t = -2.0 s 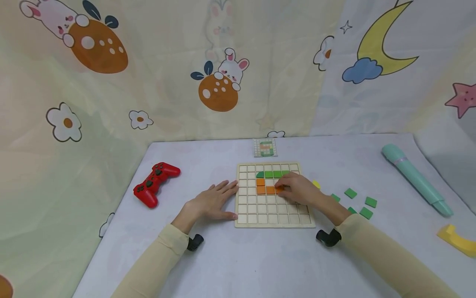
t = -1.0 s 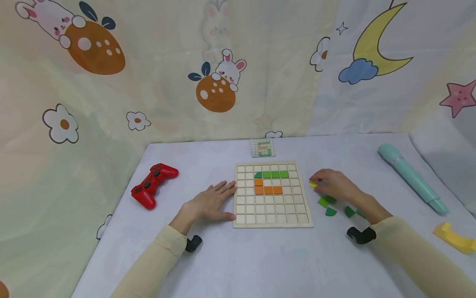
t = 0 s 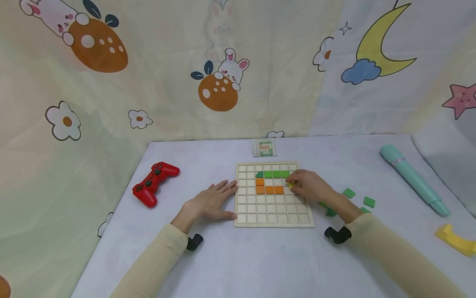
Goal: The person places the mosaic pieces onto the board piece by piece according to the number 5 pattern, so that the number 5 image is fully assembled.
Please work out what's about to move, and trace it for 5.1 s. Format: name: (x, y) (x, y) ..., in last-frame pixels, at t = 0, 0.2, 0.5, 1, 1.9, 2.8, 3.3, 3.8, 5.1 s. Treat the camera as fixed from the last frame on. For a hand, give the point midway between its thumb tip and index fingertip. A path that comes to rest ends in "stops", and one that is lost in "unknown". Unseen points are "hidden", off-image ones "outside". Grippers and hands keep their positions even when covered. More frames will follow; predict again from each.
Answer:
green square tile: (349, 193) (349, 193) (349, 193) (349, 193) (350, 193) (312, 187) (290, 195) stops
right hand: (292, 187) (287, 190) (286, 192) (293, 189) (349, 189) (311, 191) (288, 200) (288, 201) (374, 203)

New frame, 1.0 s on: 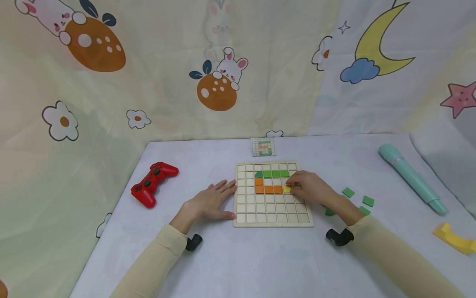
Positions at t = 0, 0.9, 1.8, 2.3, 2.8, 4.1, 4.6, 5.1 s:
green square tile: (348, 192) (349, 192) (311, 187) (289, 195) stops
green square tile: (368, 201) (368, 201) (368, 201) (368, 201) (368, 201) (369, 200) (362, 197) (322, 191)
right hand: (292, 189) (348, 188) (311, 190) (287, 200) (287, 201) (373, 203) (365, 199) (324, 193)

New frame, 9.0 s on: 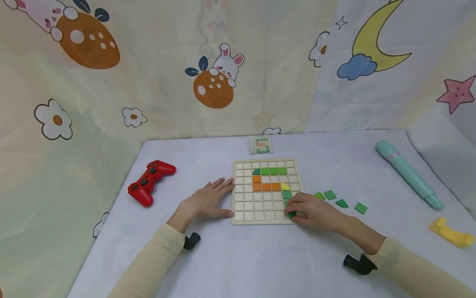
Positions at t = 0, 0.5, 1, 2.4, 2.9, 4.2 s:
green square tile: (329, 195) (329, 195) (329, 195) (329, 194) (308, 193) (281, 215)
right hand: (291, 219) (289, 219) (289, 219) (331, 196) (309, 198) (280, 219)

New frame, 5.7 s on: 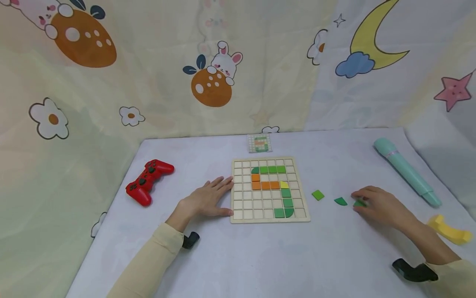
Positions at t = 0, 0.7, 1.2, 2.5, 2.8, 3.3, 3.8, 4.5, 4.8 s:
green square tile: (360, 203) (344, 195) (280, 203) (269, 213) stops
green quarter-circle tile: (340, 201) (340, 201) (340, 201) (340, 201) (340, 201) (341, 202) (335, 199) (265, 212) (260, 212)
right hand: (357, 204) (341, 198) (277, 208) (295, 204) (335, 202) (342, 206) (336, 203) (264, 217) (257, 218)

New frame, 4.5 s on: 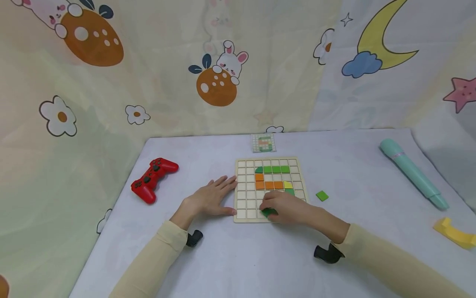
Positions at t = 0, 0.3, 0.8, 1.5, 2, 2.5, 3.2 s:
light green square tile: (322, 195) (322, 195) (322, 195) (321, 194) (320, 193) (269, 201) (261, 203)
right hand: (268, 217) (261, 218) (265, 215) (323, 196) (321, 195) (270, 203) (261, 208)

